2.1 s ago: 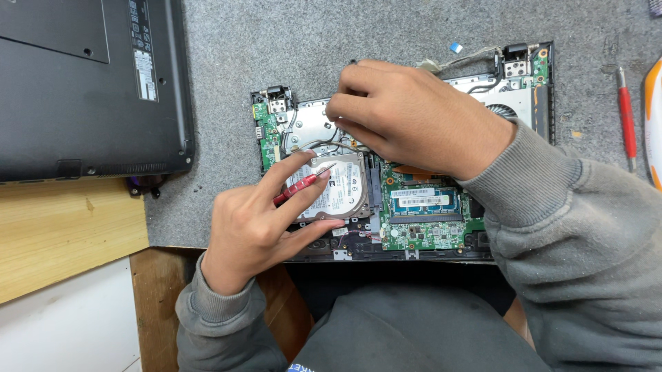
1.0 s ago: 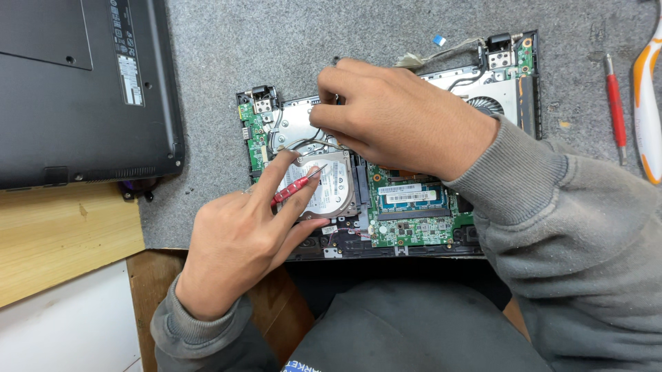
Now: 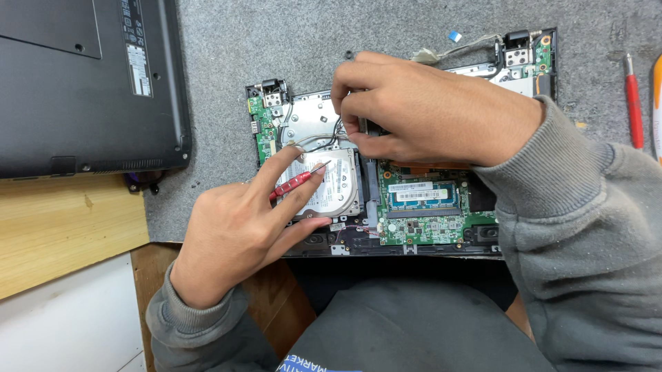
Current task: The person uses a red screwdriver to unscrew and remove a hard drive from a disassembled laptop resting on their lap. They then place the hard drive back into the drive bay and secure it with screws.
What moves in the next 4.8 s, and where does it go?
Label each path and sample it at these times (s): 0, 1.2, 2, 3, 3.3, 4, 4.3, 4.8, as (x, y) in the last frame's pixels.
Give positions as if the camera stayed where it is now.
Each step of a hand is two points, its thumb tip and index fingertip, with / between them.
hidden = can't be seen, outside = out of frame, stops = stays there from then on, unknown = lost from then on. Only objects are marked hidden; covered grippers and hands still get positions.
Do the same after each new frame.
laptop hard drive: (321, 184) (285, 208) (312, 205) (295, 193) (309, 198) (313, 197) stops
small red screwdriver: (294, 183) (253, 205) hidden (189, 182) (223, 176) (285, 203) (290, 208) (292, 217)
thin black and grey wires: (329, 137) (327, 139) (323, 144) (324, 140) (323, 143) (324, 144) (325, 143) (317, 145)
left hand: (327, 217)/(319, 171) (297, 237)/(285, 192) (292, 233)/(254, 208) (241, 184)/(214, 203) (263, 183)/(236, 201) (309, 228)/(271, 217) (310, 234)/(284, 211) (311, 232)/(275, 224)
right hand: (347, 140)/(359, 132) (349, 142)/(360, 132) (348, 142)/(357, 135) (347, 147)/(359, 137) (349, 146)/(359, 138) (346, 146)/(359, 136) (347, 147)/(359, 137) (339, 144)/(336, 135)

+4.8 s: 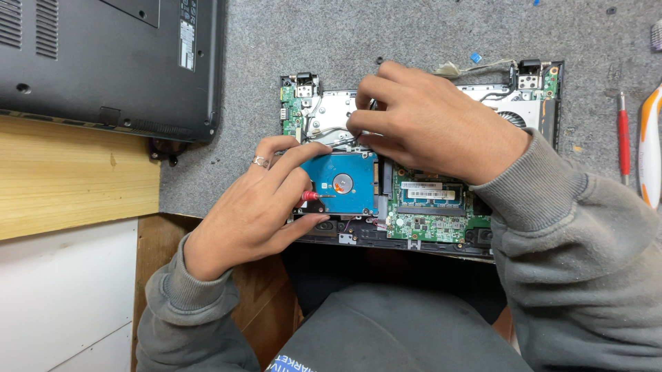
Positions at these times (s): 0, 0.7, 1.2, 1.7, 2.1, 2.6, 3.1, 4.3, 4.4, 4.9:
laptop hard drive: (335, 183) (341, 179) (341, 180) (348, 179) (351, 179) (348, 178) (349, 178) (341, 181) stops
small red screwdriver: (310, 195) (318, 198) (322, 205) (329, 204) (338, 208) (314, 197) (314, 183) (293, 168) (290, 168) (306, 183)
left hand: (326, 213)/(295, 200) (335, 210)/(306, 195) (328, 201)/(300, 205) (334, 199)/(306, 206) (330, 194)/(317, 203) (331, 206)/(297, 202) (335, 184)/(302, 186) (310, 170)/(283, 181) (311, 179)/(278, 183) (316, 183)/(299, 183)
right hand: (361, 137)/(360, 128) (356, 125)/(363, 118) (355, 129)/(357, 121) (360, 128)/(356, 119) (352, 120)/(350, 112) (360, 120)/(354, 115) (381, 106)/(363, 107) (359, 176)/(345, 146) (356, 177)/(342, 146) (350, 180)/(341, 152)

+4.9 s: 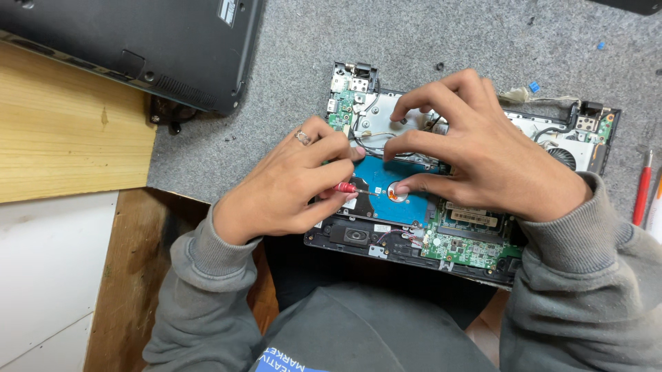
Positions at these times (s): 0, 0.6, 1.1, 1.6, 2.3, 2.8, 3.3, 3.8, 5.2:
small red screwdriver: (344, 188) (344, 198) (338, 195) (340, 195) (326, 193) (326, 196) stops
left hand: (355, 189)/(335, 186) (350, 198)/(334, 189) (346, 210)/(319, 200) (343, 209)/(320, 201) (349, 195)/(314, 197) (348, 195)/(310, 200) (350, 193)/(318, 197) (349, 194)/(322, 195) (341, 192)/(311, 200)
right hand: (394, 192)/(389, 160) (405, 197)/(386, 166) (404, 198)/(387, 171) (401, 200)/(390, 170) (411, 196)/(393, 170) (439, 174)/(425, 161) (438, 153)/(420, 127) (440, 176)/(419, 166) (406, 202)/(395, 187)

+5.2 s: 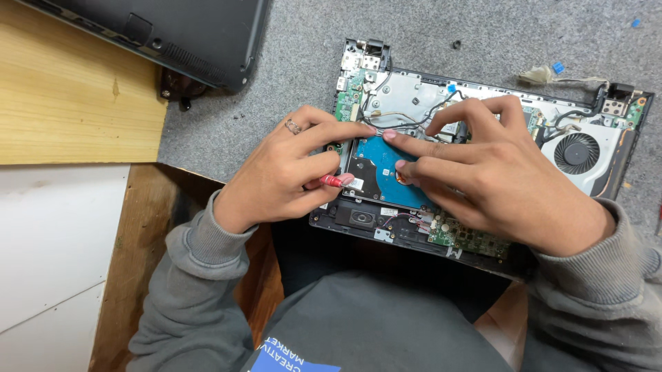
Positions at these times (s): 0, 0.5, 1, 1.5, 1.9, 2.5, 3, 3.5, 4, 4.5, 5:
small red screwdriver: (330, 181) (333, 183) (334, 180) (331, 180) (329, 179) (332, 180) (376, 35) outside outside outside (359, 106)
tiny screw: hidden hidden hidden hidden hidden hidden hidden hidden hidden outside (440, 119)
left hand: (345, 172)/(315, 180) (358, 184)/(325, 179) (360, 183)/(321, 179) (360, 184)/(317, 179) (361, 184)/(318, 181) (363, 185)/(319, 181) (366, 50)/(360, 59) outside outside outside (371, 109)/(370, 102)
right hand: (413, 185)/(401, 169) (397, 185)/(420, 175) (415, 186)/(401, 160) (448, 163)/(422, 149) (452, 161)/(432, 149) (434, 173)/(415, 167) (399, 191)/(410, 181) (406, 187)/(413, 177) (402, 188)/(411, 179) (406, 190)/(414, 178) (448, 164)/(435, 152)

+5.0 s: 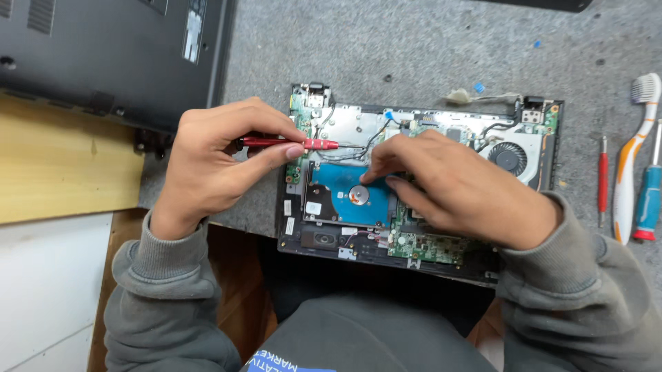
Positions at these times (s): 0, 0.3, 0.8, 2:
small red screwdriver: (295, 144) (288, 175) (271, 172) (275, 154)
tiny screw: (365, 147) (334, 180) (315, 169) (315, 152)
left hand: (305, 145)/(303, 139) (283, 174)/(281, 172) (266, 171)/(266, 169) (269, 157)/(268, 154)
right hand: (388, 184)/(376, 174) (382, 178)/(365, 176) (372, 172)/(341, 137) (349, 187)/(326, 159)

